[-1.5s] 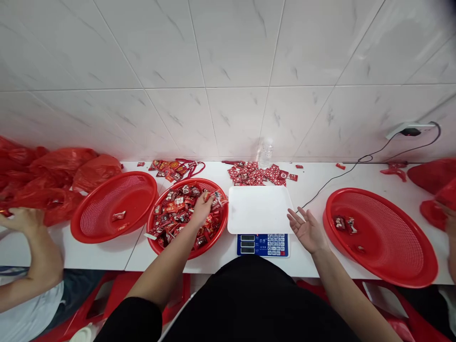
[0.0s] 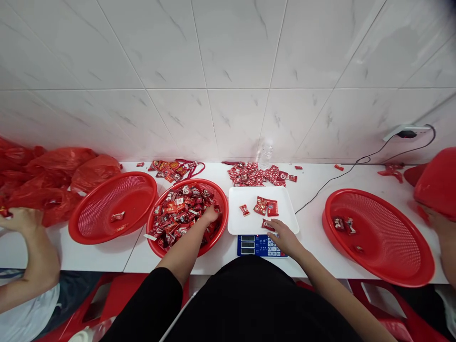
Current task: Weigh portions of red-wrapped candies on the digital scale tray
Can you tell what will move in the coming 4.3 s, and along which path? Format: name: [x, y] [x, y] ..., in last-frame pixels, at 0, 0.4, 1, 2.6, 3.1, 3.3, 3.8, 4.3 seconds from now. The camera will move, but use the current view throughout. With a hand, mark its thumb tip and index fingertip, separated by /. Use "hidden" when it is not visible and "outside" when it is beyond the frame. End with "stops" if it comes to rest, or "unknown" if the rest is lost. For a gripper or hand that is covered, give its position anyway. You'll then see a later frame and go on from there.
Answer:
left hand: [223, 211]/[221, 207] [225, 207]/[222, 207] [220, 200]/[221, 201] [215, 203]/[215, 195] [218, 211]/[219, 207] unknown
right hand: [270, 233]/[266, 221] [269, 233]/[264, 222] [269, 233]/[264, 223] [273, 221]/[272, 212] [272, 223]/[270, 214] [272, 223]/[270, 215] [272, 223]/[269, 215] [271, 227]/[272, 210]

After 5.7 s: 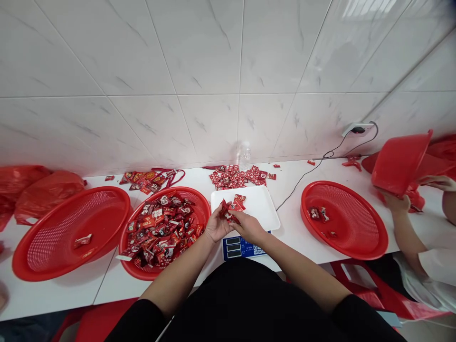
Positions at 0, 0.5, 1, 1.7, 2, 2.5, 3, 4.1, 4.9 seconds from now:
handful of red-wrapped candies: [227, 212] [227, 217] [218, 225] [205, 229] [215, 228] [231, 223] [194, 225] [89, 230] [89, 230]
handful of red and orange candies: hidden hidden hidden hidden hidden hidden hidden [198, 230] [217, 212]
left hand: [224, 206]/[232, 205] [226, 207]/[231, 207] [213, 215]/[220, 216] [200, 220]/[206, 220] [209, 217]/[214, 217] [230, 207]/[239, 210] [191, 217]/[195, 212] [199, 241]/[201, 224] [213, 203]/[212, 201]
right hand: [231, 225]/[228, 212] [229, 226]/[225, 210] [234, 209]/[237, 196] [226, 211]/[219, 206] [241, 209]/[238, 204] [228, 225]/[228, 209] [230, 227]/[234, 204] [244, 224]/[246, 211] [249, 221]/[250, 211]

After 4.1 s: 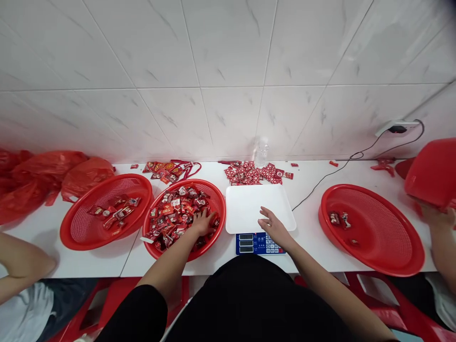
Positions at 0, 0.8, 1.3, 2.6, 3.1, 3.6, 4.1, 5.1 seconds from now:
handful of red and orange candies: [212, 220] [232, 205] [248, 202] [254, 206] [251, 203] [254, 203] [249, 202] [254, 199]
left hand: [213, 231]/[214, 215] [230, 196]/[228, 194] [217, 224]/[217, 214] [255, 224]/[251, 199] [246, 213]/[243, 196] [239, 214]/[237, 206] [227, 208]/[229, 206] [222, 214]/[224, 212]
right hand: [260, 220]/[261, 207] [265, 217]/[266, 207] [267, 218]/[267, 208] [262, 204]/[261, 194] [258, 206]/[256, 196] [269, 210]/[267, 204] [242, 213]/[245, 197] [253, 201]/[255, 201]

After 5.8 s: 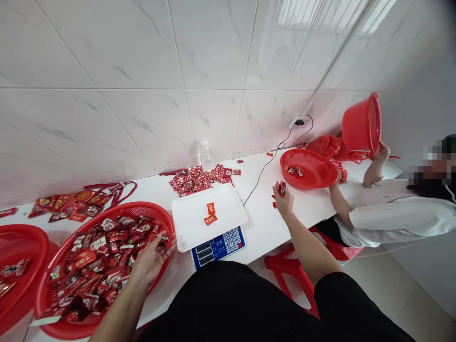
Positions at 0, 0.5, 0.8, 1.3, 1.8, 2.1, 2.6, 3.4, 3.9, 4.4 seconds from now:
handful of red and orange candies: [280, 190] [232, 218] [217, 244] [283, 198] [281, 212] stops
pair of orange-red candies: [211, 215] [211, 215] [211, 215] [211, 215] [211, 215] [208, 218] [239, 213] [286, 207] stops
left hand: [163, 236]/[168, 230] [193, 223]/[198, 220] [207, 225]/[212, 223] [172, 234]/[174, 230] [157, 242]/[157, 237] [155, 245]/[155, 240] [157, 249]/[156, 242] [161, 247]/[156, 234] [168, 259]/[167, 240] [142, 240]/[143, 233]
right hand: [274, 187]/[275, 190] [226, 217]/[225, 219] [202, 239]/[199, 234] [275, 199]/[278, 202] [237, 209]/[239, 198] [210, 225]/[205, 220] [273, 195]/[270, 191] [238, 218]/[237, 211] [232, 222]/[229, 217] [235, 222]/[232, 218]

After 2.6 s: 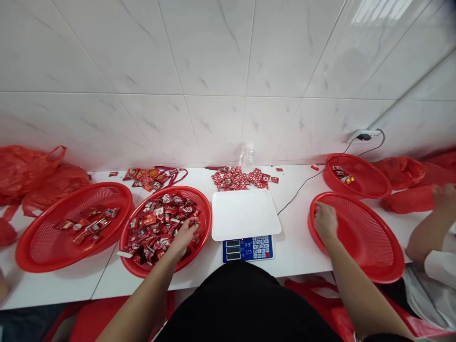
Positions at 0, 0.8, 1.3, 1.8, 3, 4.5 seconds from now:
pair of orange-red candies: [279, 216] [335, 225] stops
small handful of red-wrapped candies: hidden hidden hidden [183, 210] [235, 213] [235, 213]
left hand: [200, 224]/[199, 219] [201, 225]/[199, 212] [204, 237]/[205, 220] [190, 213]/[191, 208] [207, 230]/[207, 216] [228, 216]/[225, 211]
right hand: [318, 208]/[314, 203] [275, 221]/[274, 213] [269, 222]/[266, 217] [272, 223]/[268, 218] [271, 226]/[266, 223] [271, 237]/[273, 231]

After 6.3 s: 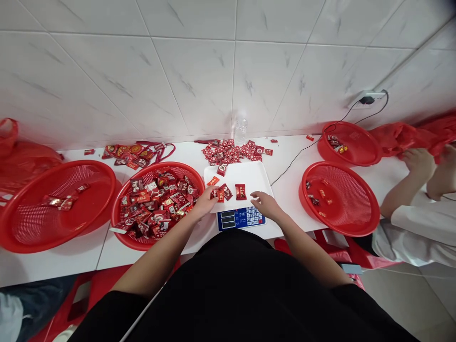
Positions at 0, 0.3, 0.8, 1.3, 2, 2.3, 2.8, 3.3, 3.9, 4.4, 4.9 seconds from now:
right hand: [251, 201]/[250, 197] [257, 212]/[259, 214] [261, 204]/[260, 204] [262, 206]/[260, 205] [261, 205]/[262, 204] [261, 205]/[262, 204] [260, 205]/[262, 204] [260, 205]/[262, 203] [261, 205]/[263, 202] [262, 207]/[262, 204] [263, 217]/[264, 202]

